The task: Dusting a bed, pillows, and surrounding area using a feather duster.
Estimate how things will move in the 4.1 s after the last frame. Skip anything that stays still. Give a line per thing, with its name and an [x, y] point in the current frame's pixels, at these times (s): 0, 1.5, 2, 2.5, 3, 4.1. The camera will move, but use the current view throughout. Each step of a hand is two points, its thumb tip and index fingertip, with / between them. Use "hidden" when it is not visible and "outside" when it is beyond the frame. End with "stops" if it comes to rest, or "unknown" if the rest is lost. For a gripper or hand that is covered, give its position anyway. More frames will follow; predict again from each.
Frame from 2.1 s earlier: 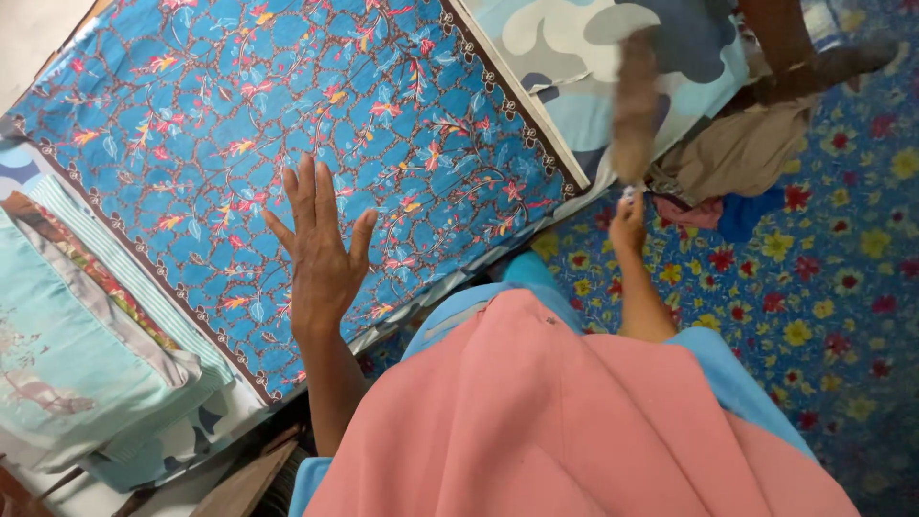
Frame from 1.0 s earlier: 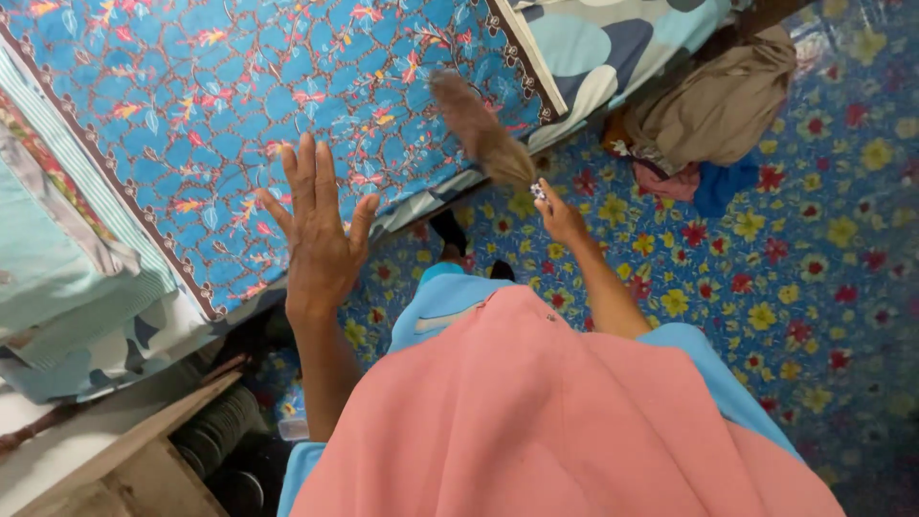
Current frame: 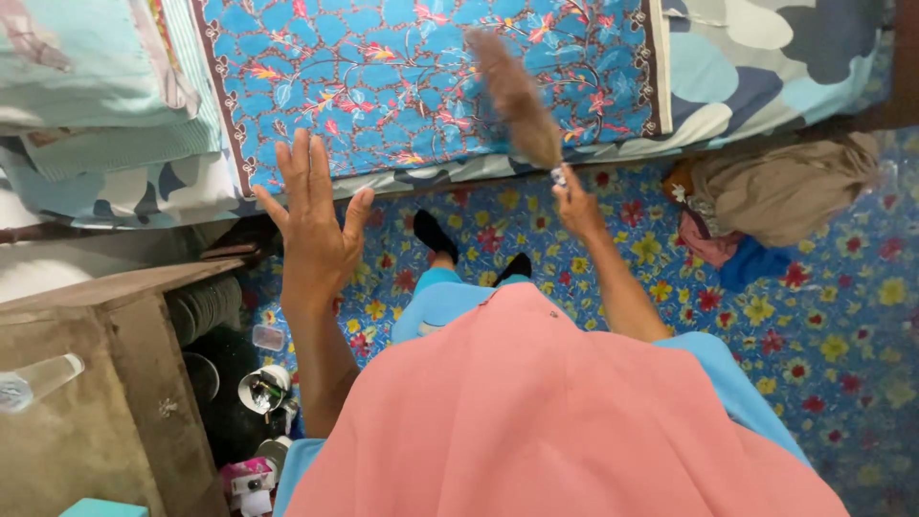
brown feather duster: [521, 108] outside outside outside [375, 16] [261, 31]
left hand: [369, 191]/[317, 139] [356, 82]/[298, 13] outside outside [298, 69]/[236, 31] [126, 251]/[69, 238]
right hand: [554, 187]/[565, 160] [578, 75]/[602, 55] outside outside [455, 37]/[446, 14] [328, 86]/[319, 54]

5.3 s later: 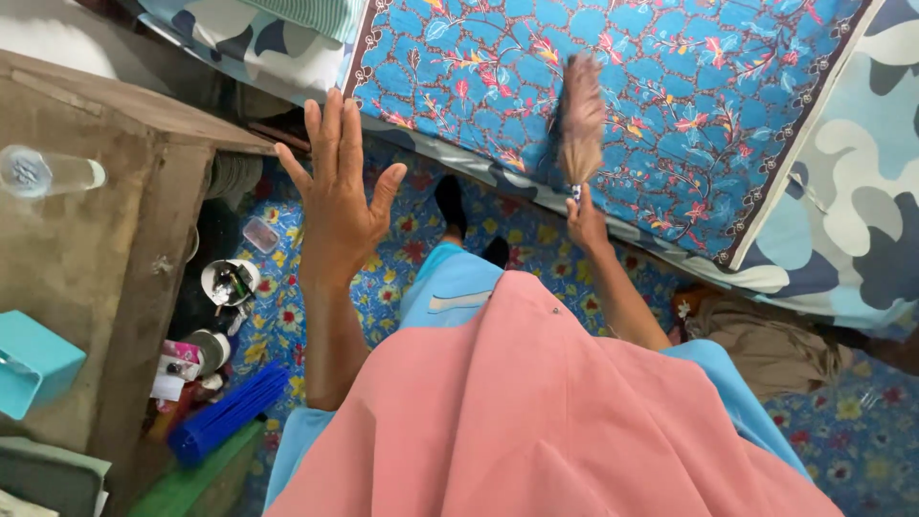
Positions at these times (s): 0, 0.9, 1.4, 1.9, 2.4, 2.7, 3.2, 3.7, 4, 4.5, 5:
brown feather duster: [582, 129] [405, 196] [374, 129] outside outside outside outside outside outside [413, 175] [610, 158]
left hand: [403, 168]/[351, 105] [301, 196]/[227, 150] [208, 174]/[122, 129] [185, 139]/[105, 88] [176, 76]/[94, 17] [196, 71]/[111, 9] [191, 67]/[105, 4] [197, 76]/[121, 19] [222, 80]/[149, 17] [347, 115]/[299, 48] [516, 132]/[501, 56]
right hand: [569, 197]/[589, 176] [476, 220]/[469, 195] [431, 182]/[431, 153] [448, 78]/[445, 33] [423, 27]/outside [391, 4]/outside outside [410, 38]/outside [454, 104]/[458, 70] [477, 219]/[467, 191] [600, 228]/[615, 217]

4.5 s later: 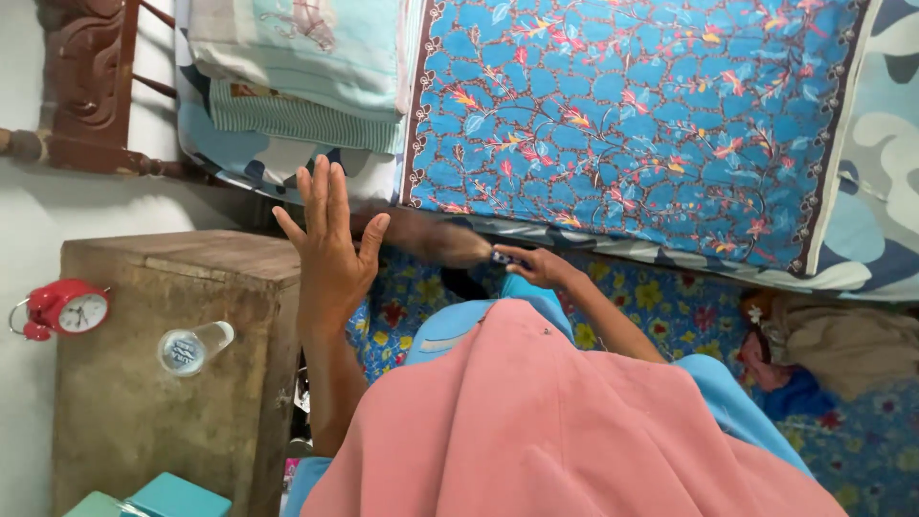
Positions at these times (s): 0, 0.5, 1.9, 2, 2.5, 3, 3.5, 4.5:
brown feather duster: [439, 240] [625, 186] [680, 193] [773, 175] [628, 128] [651, 30] [837, 65] [817, 179]
left hand: [385, 218]/[334, 168] [547, 205]/[523, 142] [773, 183]/[779, 117] [762, 173]/[769, 104] [723, 102]/[725, 30] [683, 73]/[672, 4] [844, 1]/outside outside
right hand: [507, 271]/[493, 245] [629, 255]/[642, 241] [705, 256]/[710, 236] [750, 243]/[763, 232] [671, 186]/[672, 163] [675, 114]/[674, 93] [783, 110]/[804, 104] [821, 252]/[833, 230]

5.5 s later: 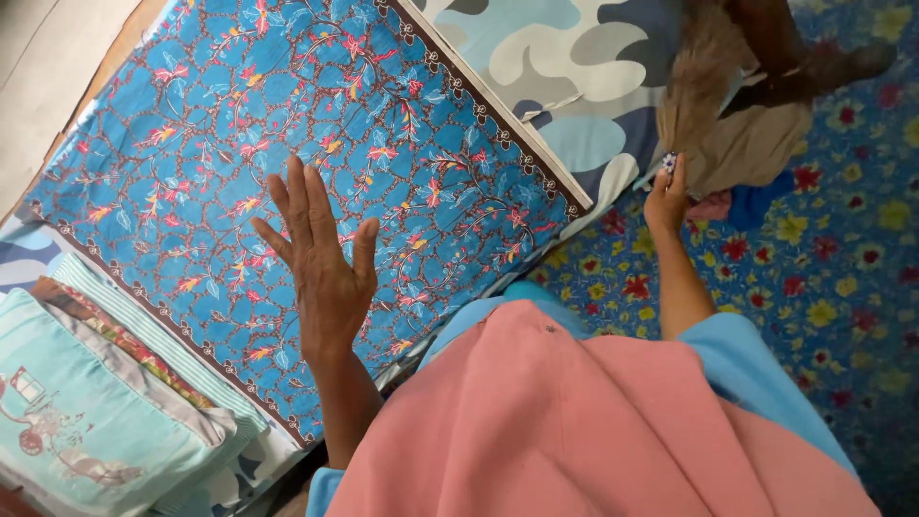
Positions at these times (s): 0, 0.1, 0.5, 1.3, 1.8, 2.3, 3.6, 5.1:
brown feather duster: [695, 89] [643, 90] [553, 168] [627, 182] [532, 209] [488, 240] [376, 336] [348, 141]
left hand: [377, 218]/[308, 169] [376, 223]/[309, 172] [359, 249]/[292, 204] [361, 294]/[300, 255] [389, 306]/[332, 270] [407, 337]/[352, 311] [254, 493]/[186, 503] [240, 287]/[178, 279]
right hand: [663, 168]/[682, 152] [631, 176]/[647, 154] [587, 236]/[594, 215] [595, 241]/[609, 228] [558, 275]/[562, 255] [534, 295]/[529, 271] [445, 347]/[429, 330] [413, 170]/[405, 147]

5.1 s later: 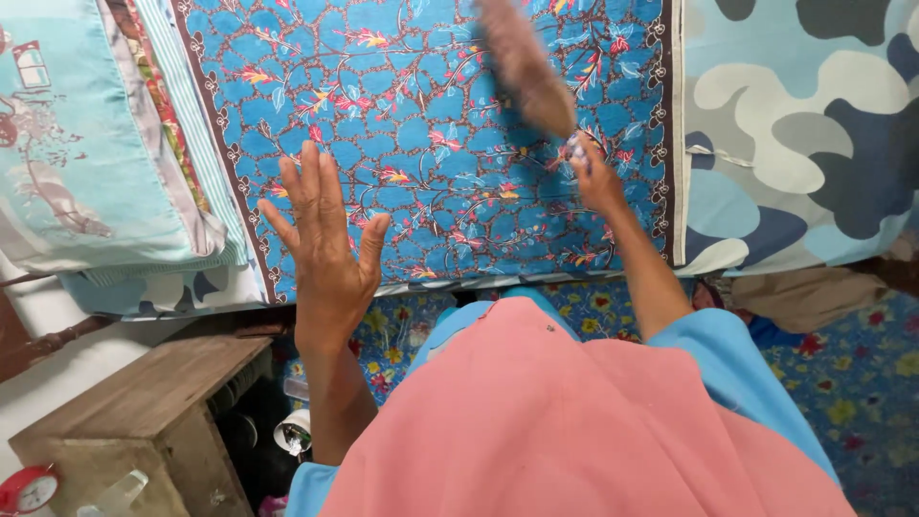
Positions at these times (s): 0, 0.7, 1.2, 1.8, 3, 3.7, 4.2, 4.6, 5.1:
brown feather duster: [533, 75] outside [444, 161] [402, 272] [355, 302] [348, 289] [320, 241] [347, 103] [305, 126]
left hand: [388, 216]/[324, 158] [389, 174]/[334, 119] [374, 221]/[310, 174] [287, 375]/[212, 348] [165, 491]/[101, 482] [187, 432]/[109, 423] [204, 412]/[136, 400] outside outside/[15, 488]
right hand: [573, 157]/[582, 127] [603, 52]/[626, 22] [518, 201]/[510, 174] [478, 292]/[467, 267] [423, 316]/[415, 294] [419, 296]/[407, 277] [394, 244]/[384, 223] [394, 153]/[394, 127] [350, 172]/[345, 143]

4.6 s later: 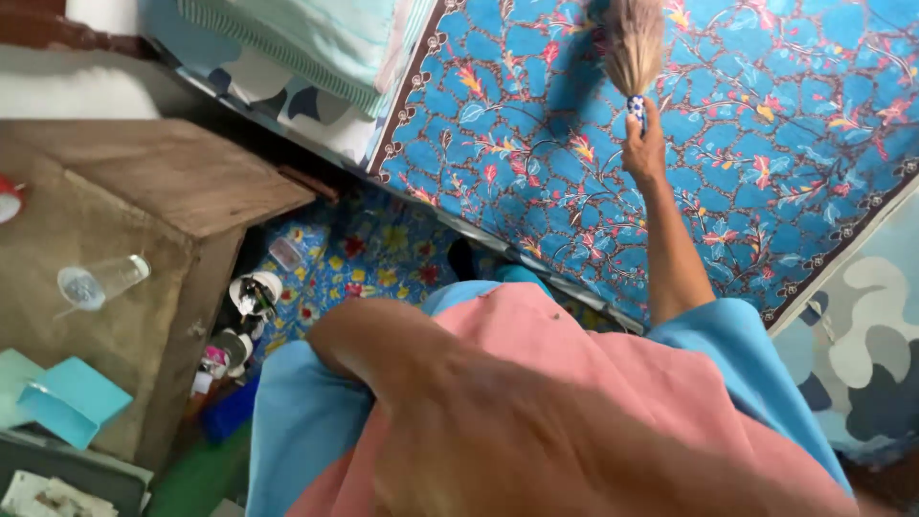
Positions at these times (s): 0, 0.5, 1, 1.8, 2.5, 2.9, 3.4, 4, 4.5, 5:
brown feather duster: [633, 46] [578, 34] [541, 76] [476, 198] [738, 296] [651, 282] [733, 309] [844, 345] outside outside
left hand: [375, 300]/[521, 258] [418, 242]/[382, 129] [301, 268]/[247, 190] [362, 298]/[322, 223] [647, 362]/[635, 279] [788, 412]/[792, 333] outside outside outside outside
right hand: [629, 118]/[643, 97] [573, 103]/[591, 75] [539, 156]/[551, 132] [512, 266]/[514, 241] [683, 328]/[699, 327] [650, 358]/[661, 341] [719, 387]/[736, 373] [776, 408]/[797, 400] [861, 453]/[874, 462] [873, 438]/[893, 444]

